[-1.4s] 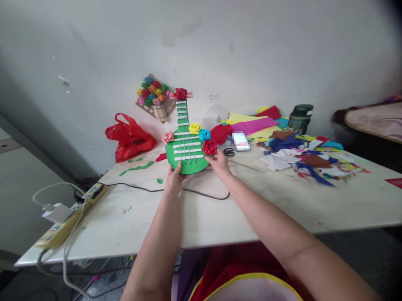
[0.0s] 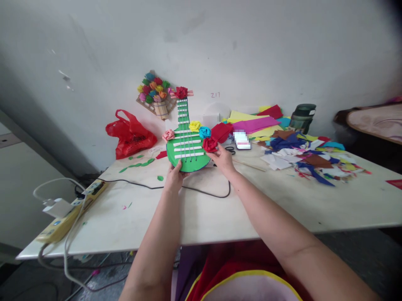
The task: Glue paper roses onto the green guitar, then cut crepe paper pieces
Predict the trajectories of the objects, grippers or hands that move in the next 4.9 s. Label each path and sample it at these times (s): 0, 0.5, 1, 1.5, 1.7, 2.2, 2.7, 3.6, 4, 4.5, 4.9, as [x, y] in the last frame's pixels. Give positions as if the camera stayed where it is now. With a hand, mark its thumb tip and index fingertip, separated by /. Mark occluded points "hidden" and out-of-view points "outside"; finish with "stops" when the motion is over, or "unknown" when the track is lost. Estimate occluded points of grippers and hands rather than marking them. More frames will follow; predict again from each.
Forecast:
right hand: [207, 153]/[211, 143] [211, 151]/[213, 154] [213, 149]/[214, 152] [212, 148]/[213, 152] [213, 150]/[213, 154] [214, 149]/[214, 154] [214, 149]/[215, 152] [213, 152]/[213, 154] stops

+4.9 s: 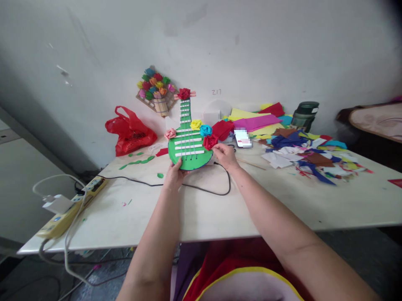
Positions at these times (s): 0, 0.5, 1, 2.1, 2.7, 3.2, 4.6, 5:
right hand: [213, 149]/[212, 151] [214, 149]/[212, 151] [204, 154]/[204, 154] [205, 157]/[206, 160] [204, 156]/[207, 162] [203, 161]/[206, 164] [214, 146]/[216, 150] [215, 146]/[218, 150]

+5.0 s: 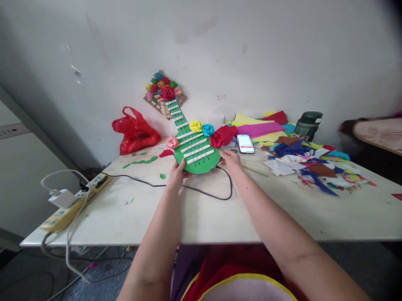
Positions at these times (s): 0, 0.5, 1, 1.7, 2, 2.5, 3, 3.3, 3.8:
right hand: [219, 151]/[221, 154] [223, 148]/[222, 150] [219, 150]/[226, 143] [220, 152]/[226, 141] [220, 153]/[227, 140] [220, 153]/[227, 140] [219, 153]/[229, 137] stops

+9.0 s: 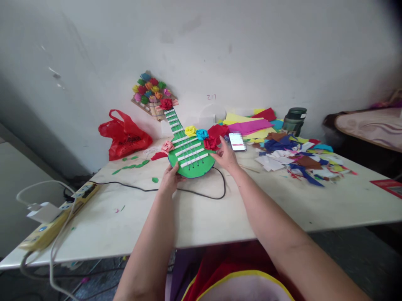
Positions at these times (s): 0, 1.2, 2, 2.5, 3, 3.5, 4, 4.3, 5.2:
right hand: [212, 154]/[220, 136] [217, 151]/[220, 134] [218, 149]/[221, 135] [217, 147]/[219, 141] [214, 147]/[216, 147] [216, 146]/[217, 148] [216, 147]/[217, 148] [216, 147]/[217, 148] [210, 149]/[216, 149]

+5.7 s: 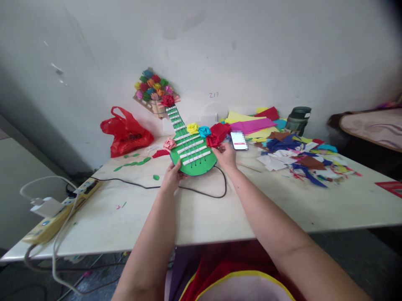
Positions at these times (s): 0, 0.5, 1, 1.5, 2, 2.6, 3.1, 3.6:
green paper guitar with roses: [190, 147] [189, 147] [186, 147] [163, 146] [145, 153] [137, 155] [126, 156] [125, 159]
left hand: [181, 160]/[182, 160] [181, 161]/[182, 161] [178, 160]/[180, 158] [161, 158]/[162, 157] [143, 162]/[144, 162] [134, 166]/[136, 165] [124, 167]/[126, 167] [124, 169]/[126, 170]
right hand: [213, 148]/[217, 148] [212, 147]/[217, 148] [215, 146]/[218, 142] [219, 145]/[221, 145] [217, 150]/[219, 147] [165, 180]/[161, 178] [145, 179]/[145, 176] [141, 176]/[140, 169]

